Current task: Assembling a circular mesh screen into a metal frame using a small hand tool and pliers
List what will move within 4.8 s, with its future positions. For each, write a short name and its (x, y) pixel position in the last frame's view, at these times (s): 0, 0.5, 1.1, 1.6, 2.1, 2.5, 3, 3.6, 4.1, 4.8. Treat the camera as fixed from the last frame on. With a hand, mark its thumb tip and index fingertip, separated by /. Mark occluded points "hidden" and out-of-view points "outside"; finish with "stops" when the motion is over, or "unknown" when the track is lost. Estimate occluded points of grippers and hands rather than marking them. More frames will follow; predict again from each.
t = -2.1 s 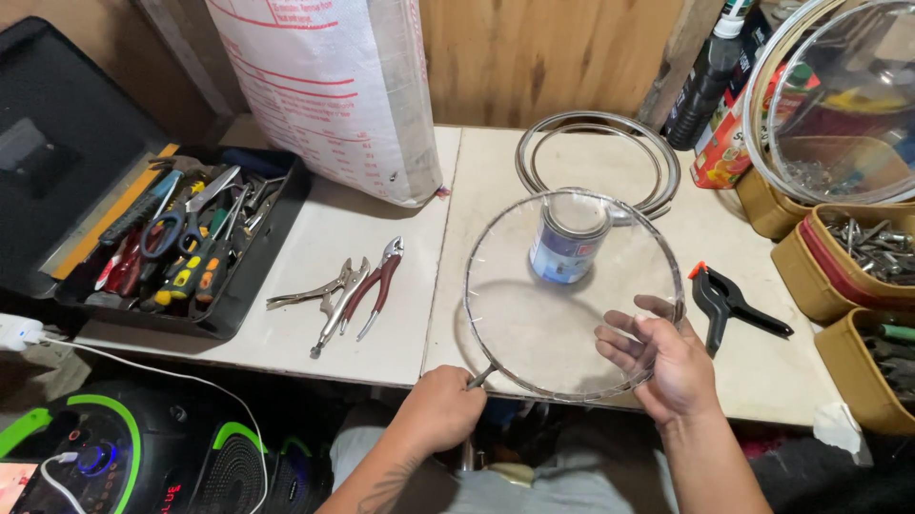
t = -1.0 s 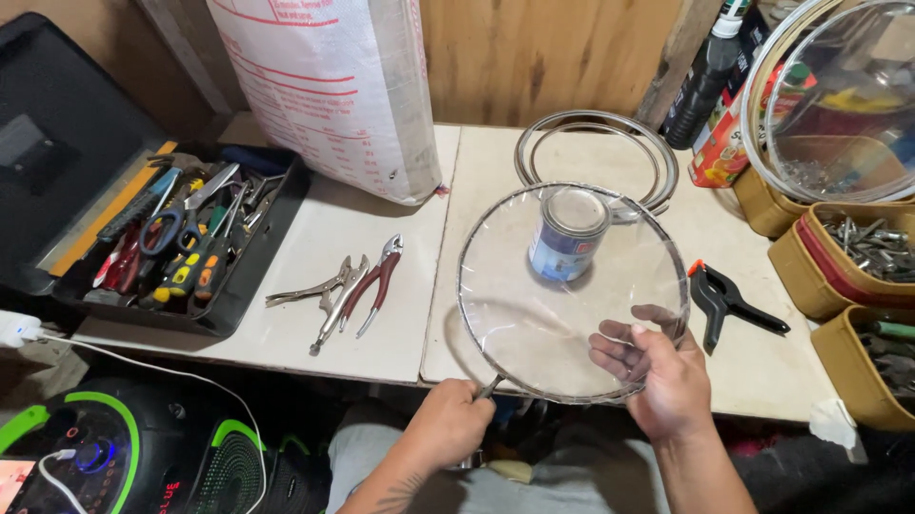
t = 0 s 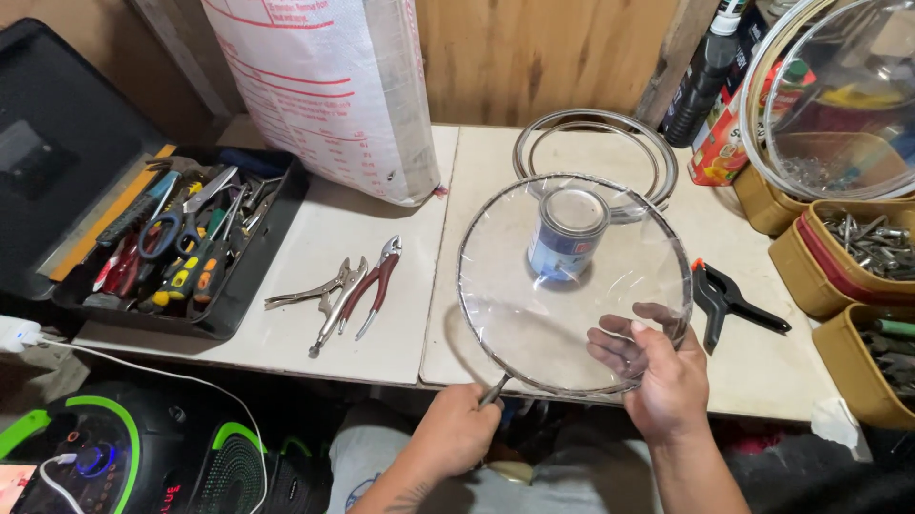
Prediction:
metal hoop with clear screen: (575, 284) (566, 288) (581, 323) (568, 312) (563, 307) (565, 310) (550, 315) (547, 325) stops
small gray nippers: (492, 394) (487, 394) (435, 345) (441, 302) stops
left hand: (492, 406)/(482, 425) (480, 414)/(475, 422) (437, 355)/(430, 364) (483, 324)/(482, 310) (479, 325)/(477, 317) (479, 327)/(478, 320) (452, 309)/(471, 332) (448, 310)/(467, 337) (442, 317)/(470, 337) (448, 308)/(469, 347)
right hand: (635, 327)/(640, 311) (631, 324)/(633, 308) (647, 352)/(646, 337) (660, 329)/(640, 316) (690, 309)/(639, 300) (660, 269)/(640, 270) (650, 282)/(631, 291) (663, 295)/(643, 302) (640, 287)/(624, 300) (647, 282)/(645, 300)

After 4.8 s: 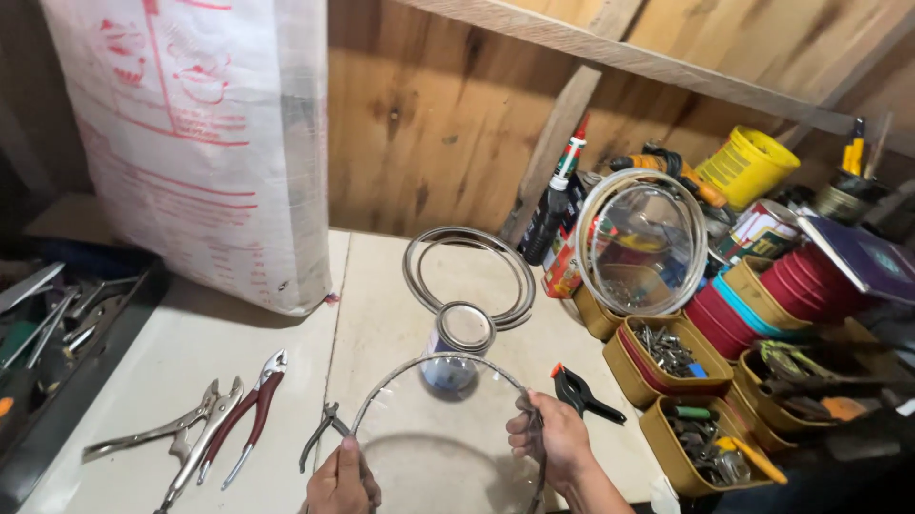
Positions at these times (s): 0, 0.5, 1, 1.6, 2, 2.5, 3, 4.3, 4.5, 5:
metal hoop with clear screen: (446, 444) (436, 419) (396, 374) (391, 338) (376, 319) (403, 352) (451, 415) (444, 399) (386, 418) (443, 447)
small paint can: (456, 348) (456, 348) (456, 348) (456, 348) (456, 348) (456, 348) (456, 348) (456, 348) (456, 348) (499, 337)
left hand: (347, 439)/(370, 482) (317, 420)/(353, 452) (269, 400)/(311, 420) (269, 381)/(302, 396) (252, 368)/(284, 379) (262, 359)/(300, 382) (376, 333)/(384, 373) (422, 480)/(422, 474) (336, 501)/(335, 486) outside
right hand: (530, 394)/(530, 411) (545, 406)/(516, 406) (507, 393)/(488, 390) (473, 404)/(464, 386) (428, 417)/(431, 390) (538, 385)/(495, 356) (545, 427)/(540, 421) (519, 450)/(504, 431) (443, 427)/(433, 398) (473, 399)/(484, 357)

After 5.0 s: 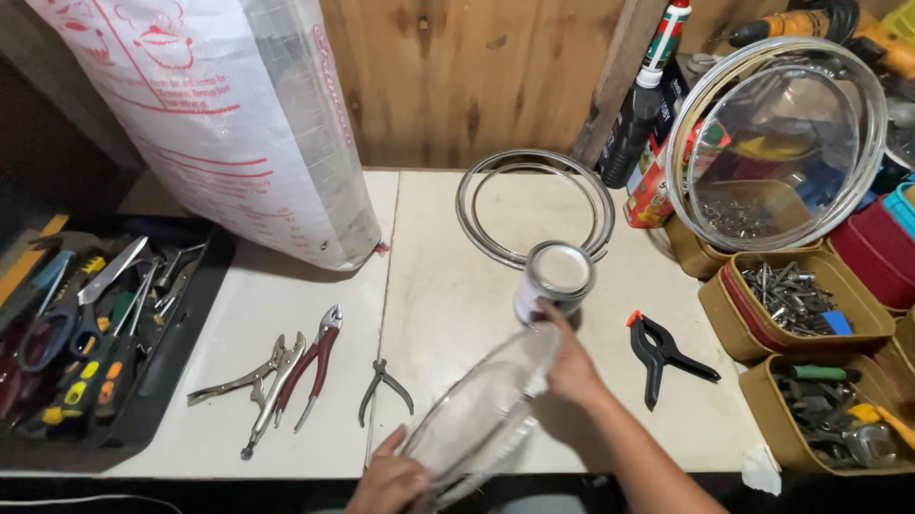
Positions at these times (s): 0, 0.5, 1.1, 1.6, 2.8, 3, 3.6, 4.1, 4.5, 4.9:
metal hoop with clear screen: (479, 411) (493, 382) (469, 364) stops
small gray nippers: (382, 385) (382, 385) (337, 369) (348, 378) stops
small paint can: (553, 284) (579, 283) stops
left hand: (421, 504)/(431, 489) (444, 458)/(455, 439) (386, 410)/(389, 379) (477, 446)/(466, 445) (483, 443)/(472, 441) (485, 450)/(475, 453) (481, 434)/(477, 442) (478, 427)/(474, 432) (481, 435)/(474, 438) (440, 453)/(437, 439)
right hand: (525, 350)/(539, 304) (589, 426)/(580, 397) (523, 438)/(513, 396) (493, 448)/(493, 430) (486, 441)/(489, 441) (502, 437)/(495, 430) (512, 442)/(492, 428) (488, 447)/(487, 426) (482, 443)/(486, 435) (483, 439)/(490, 441)

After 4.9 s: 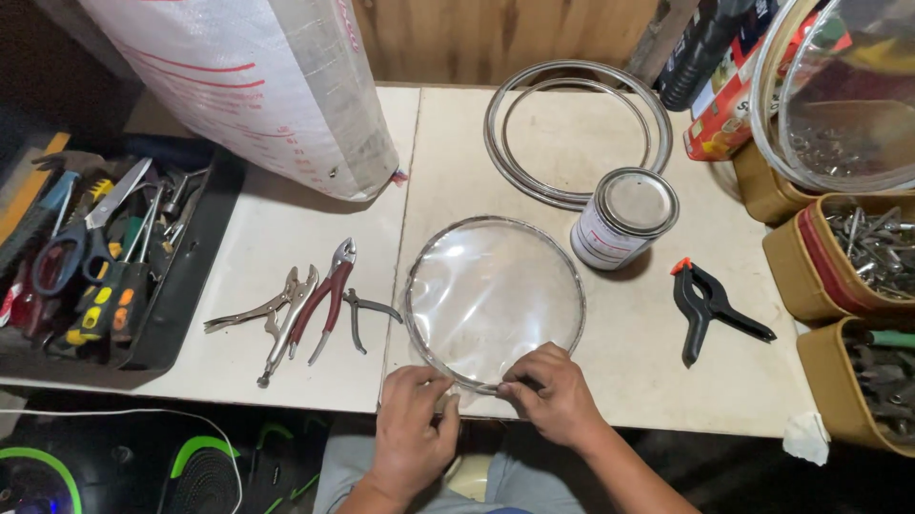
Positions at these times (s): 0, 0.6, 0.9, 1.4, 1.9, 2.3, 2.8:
metal hoop with clear screen: (495, 303) (496, 304) (497, 299) (499, 296) (498, 300) (506, 312) (510, 320)
left hand: (454, 396)/(452, 382) (477, 389)/(464, 390) (475, 384)/(464, 387) (473, 377)/(467, 368) (476, 368)/(478, 367) (497, 387)/(487, 383) (505, 404)/(493, 395)
right hand: (501, 383)/(509, 384) (500, 381)/(507, 382) (503, 378)/(510, 380) (501, 373)/(507, 376) (501, 380)/(509, 382) (527, 395)/(521, 434) (516, 411)/(509, 437)

